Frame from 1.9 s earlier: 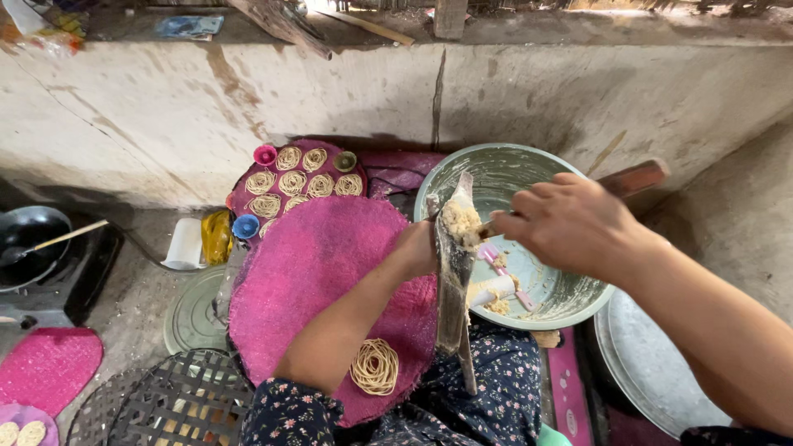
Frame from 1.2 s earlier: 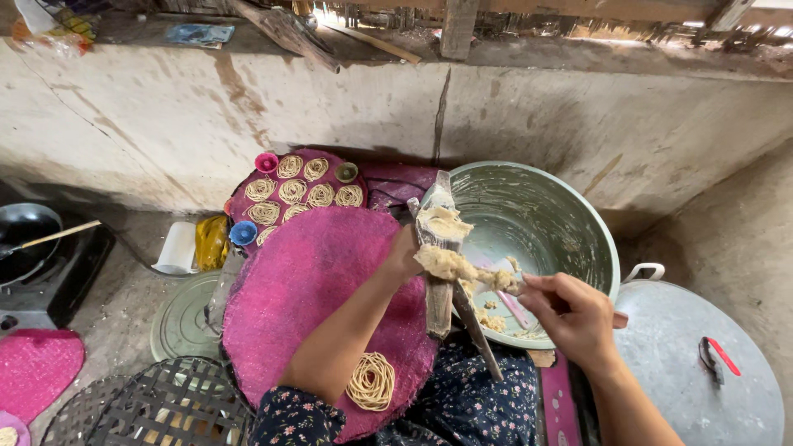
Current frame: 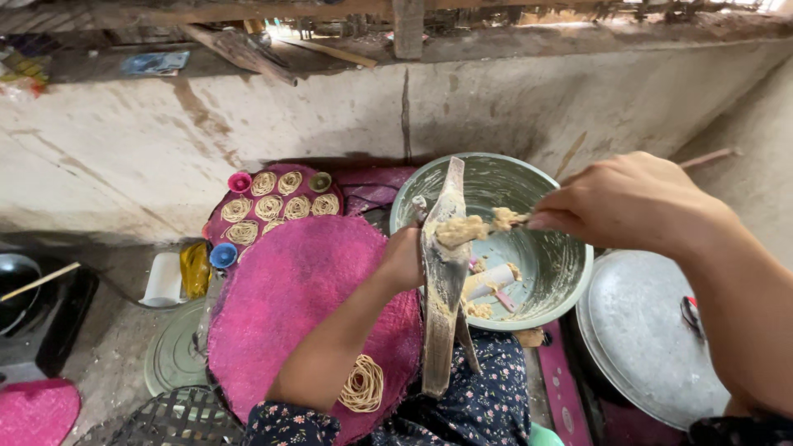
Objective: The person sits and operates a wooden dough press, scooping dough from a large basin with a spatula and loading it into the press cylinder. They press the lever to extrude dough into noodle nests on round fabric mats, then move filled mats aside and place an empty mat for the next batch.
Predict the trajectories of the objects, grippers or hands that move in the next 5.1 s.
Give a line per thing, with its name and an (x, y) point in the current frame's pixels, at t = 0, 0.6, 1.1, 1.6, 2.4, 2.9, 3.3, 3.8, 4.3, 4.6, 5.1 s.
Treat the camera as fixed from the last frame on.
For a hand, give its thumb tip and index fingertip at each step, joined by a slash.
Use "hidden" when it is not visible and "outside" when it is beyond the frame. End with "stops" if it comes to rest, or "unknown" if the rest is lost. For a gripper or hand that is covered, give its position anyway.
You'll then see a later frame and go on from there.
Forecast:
wooden press half with metal cylinder: (445, 260) (406, 238) (427, 239) (432, 237) (278, 259) (168, 320) (265, 340) (338, 322) (347, 317) (338, 370) (348, 340)
wooden press half with white plunger: (466, 316) (451, 300) (466, 293) (476, 309) (382, 290) (318, 337) (386, 345) (391, 290) (378, 297) (421, 307) (381, 312)
long wooden spatula: (558, 211) (565, 186) (532, 257) (509, 274) (554, 268) (525, 291) (519, 316) stops
left hand: (449, 259)/(438, 243) (408, 213)/(430, 224) (439, 236)/(431, 223) (443, 241)/(431, 231) (327, 267)/(324, 241) (221, 335)/(212, 305) (320, 354)/(288, 284) (358, 341)/(340, 284) (378, 340)/(357, 300) (249, 359)/(253, 242) (200, 267)/(248, 252)
right hand: (537, 229)/(546, 220) (549, 198)/(563, 186) (529, 263)/(538, 252) (510, 275)/(521, 260) (534, 271)/(544, 269) (469, 285)/(469, 272) (440, 342)/(379, 357) (409, 361)/(405, 277) (435, 399)/(405, 296) (499, 385)/(437, 382) (460, 345)/(439, 337)

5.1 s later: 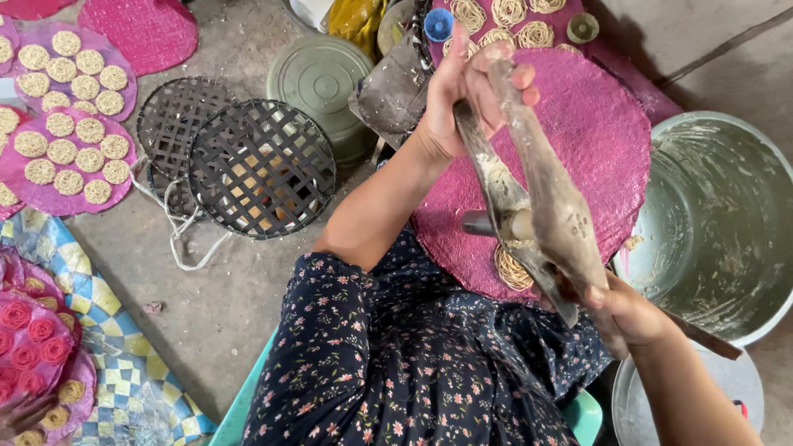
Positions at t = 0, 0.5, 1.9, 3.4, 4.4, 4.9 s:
wooden press half with metal cylinder: (506, 211) (498, 201) (472, 249) (459, 145) (441, 168) (442, 185)
wooden press half with white plunger: (560, 217) (562, 233) (524, 274) (515, 157) (503, 202) (485, 196)
left hand: (451, 28)/(509, 55) (429, 30)/(483, 76) (465, 227)/(479, 213) outside (373, 39)/(448, 36) (443, 172)/(448, 157)
right hand: (597, 297)/(548, 263) (601, 333)/(573, 300) (564, 369)/(549, 323) (559, 243)/(557, 221) (548, 282)/(542, 247) (533, 276)/(528, 235)

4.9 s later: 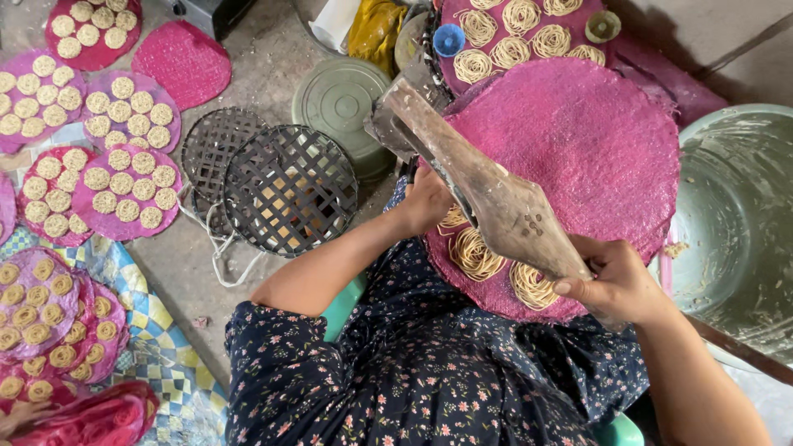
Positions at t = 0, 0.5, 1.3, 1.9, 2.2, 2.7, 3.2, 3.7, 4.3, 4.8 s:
wooden press half with metal cylinder: (461, 198) (510, 175) (525, 161) (500, 149) (496, 186) (506, 176) (541, 161) (575, 146) (660, 309) (610, 237)
wooden press half with white plunger: (506, 208) (561, 184) (573, 175) (551, 180) (546, 216) (547, 206) (578, 186) (610, 163) (786, 319) (747, 401)
left hand: (463, 184)/(468, 168) (432, 46)/(506, 40) (457, 13)/outside outside (425, 38)/(502, 36) (542, 151)/(557, 164) (523, 170)/(515, 165) (564, 190)/(587, 140) (636, 297)/(645, 287) (597, 254)/(612, 231)
right hand: (560, 291)/(555, 246) (610, 272)/(580, 244) (621, 244)/(614, 237) (594, 257)/(605, 225) (588, 281)/(596, 251) (592, 282)/(594, 257) (600, 268)/(604, 243) (616, 252)/(599, 240) (705, 298)/(739, 296) outside

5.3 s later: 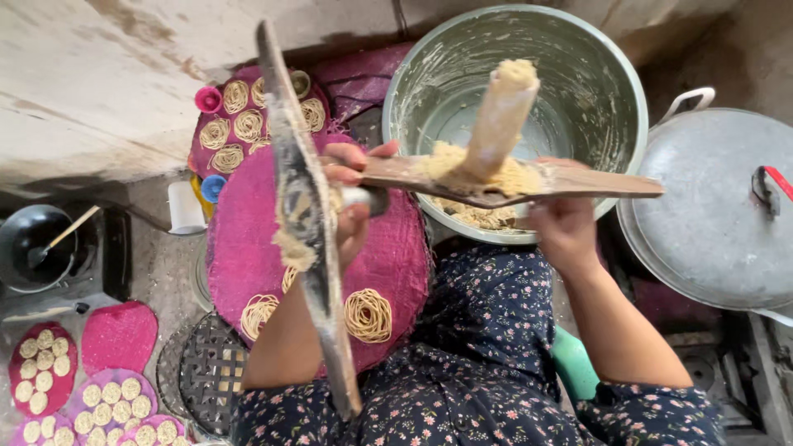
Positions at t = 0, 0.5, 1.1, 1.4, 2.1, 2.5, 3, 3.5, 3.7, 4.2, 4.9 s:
wooden press half with metal cylinder: (304, 217) (256, 247) (274, 273) (283, 273) (288, 281) (299, 259) (284, 268) (202, 331) (206, 331) (263, 287) (455, 193)
wooden press half with white plunger: (489, 173) (403, 223) (402, 244) (402, 246) (407, 256) (406, 261) (404, 266) (361, 296) (367, 299) (389, 289) (495, 212)
long wooden spatula: (527, 221) (579, 202) (532, 216) (541, 195) (496, 205) (541, 173) (556, 182) (518, 202) (516, 208) (523, 190) (595, 136)
left hand: (377, 211)/(367, 183) (327, 254)/(309, 215) (340, 276)/(322, 241) (349, 272)/(327, 236) (348, 274)/(327, 246) (355, 262)/(345, 236) (350, 264)/(335, 241) (277, 325)/(252, 291) (282, 325)/(259, 292) (328, 288)/(315, 259) (447, 202)/(434, 186)
right hand: (538, 201)/(551, 171) (573, 211)/(573, 217) (510, 223)/(516, 224) (522, 207)/(530, 206) (489, 213)/(488, 209) (553, 181)/(547, 175) (550, 186)/(553, 176) (500, 209)/(508, 207) (495, 214)/(500, 212) (537, 198)/(530, 189) (551, 140)/(543, 98)

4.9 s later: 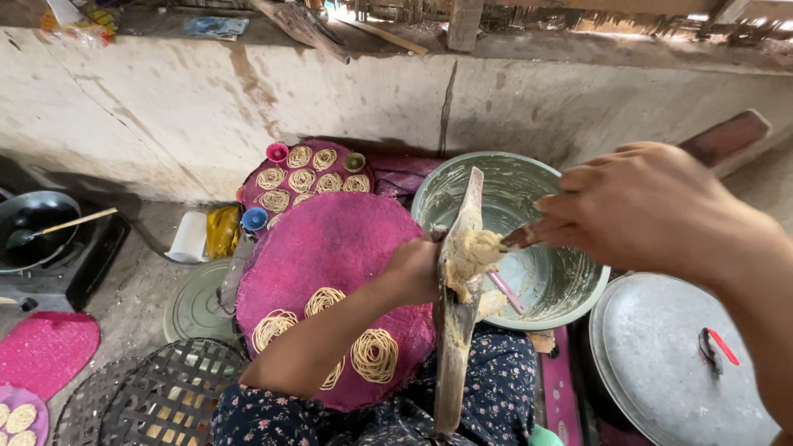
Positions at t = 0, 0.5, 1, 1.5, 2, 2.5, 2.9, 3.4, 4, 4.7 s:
wooden press half with metal cylinder: (460, 279) (446, 242) (463, 249) (468, 221) (449, 214) (441, 213) (359, 196) (335, 197) (327, 216) (458, 313)
wooden press half with white plunger: (491, 304) (476, 294) (494, 276) (513, 253) (499, 264) (484, 272) (449, 299) (426, 295) (439, 226) (457, 225)
long wooden spatula: (607, 198) (580, 189) (564, 188) (527, 197) (550, 233) (558, 251) (548, 244) (507, 293) (532, 289) (490, 283)
left hand: (452, 284)/(443, 268) (445, 242)/(436, 235) (458, 242)/(446, 239) (471, 212)/(461, 189) (461, 204)/(449, 187) (454, 210)/(448, 198) (388, 227)/(396, 210) (351, 221)/(358, 202) (383, 226)/(369, 203) (462, 294)/(453, 285)
right hand: (556, 240)/(551, 212) (588, 206)/(596, 186) (506, 222)/(513, 219) (541, 204)/(548, 200) (555, 248)/(569, 233) (561, 263)/(568, 249) (553, 259)/(557, 246) (513, 306)/(519, 297) (551, 321)/(550, 315) (499, 315)/(499, 316)

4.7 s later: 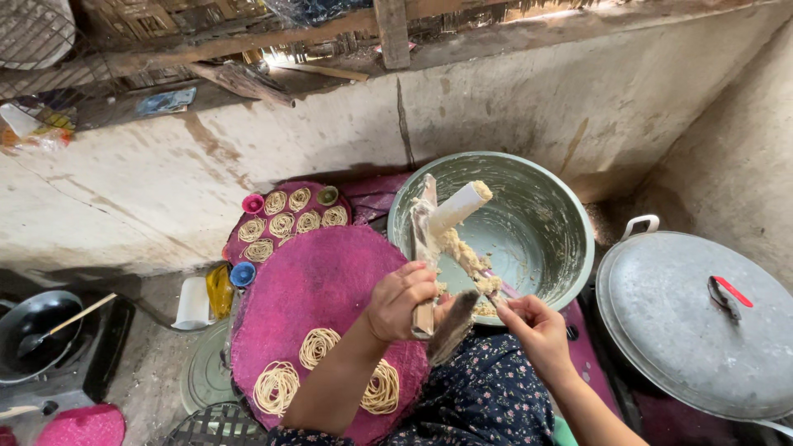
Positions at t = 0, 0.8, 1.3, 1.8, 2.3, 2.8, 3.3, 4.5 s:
wooden press half with metal cylinder: (452, 322) (175, 363) (272, 266) (249, 274) (209, 304) (323, 338) (388, 311) (436, 290)
wooden press half with white plunger: (431, 235) (342, 298) (405, 286) (376, 268) (354, 303) (453, 306) (427, 284) (473, 272)
long wooden spatula: (486, 282) (539, 294) (486, 279) (533, 283) (540, 297) (536, 280) stops
left hand: (452, 302)/(440, 296) (240, 339)/(213, 329) (303, 272)/(296, 253) (284, 269)/(275, 249) (250, 307)/(238, 286) (351, 347)/(325, 265) (404, 335)/(397, 299) (307, 207)/(349, 204)
right hand: (502, 312)/(503, 312) (521, 293)/(527, 291) (504, 297)/(501, 285) (543, 303)/(537, 296) (509, 293)/(510, 288) (478, 330)/(419, 287) (455, 357)/(440, 279) (552, 310)/(523, 296)

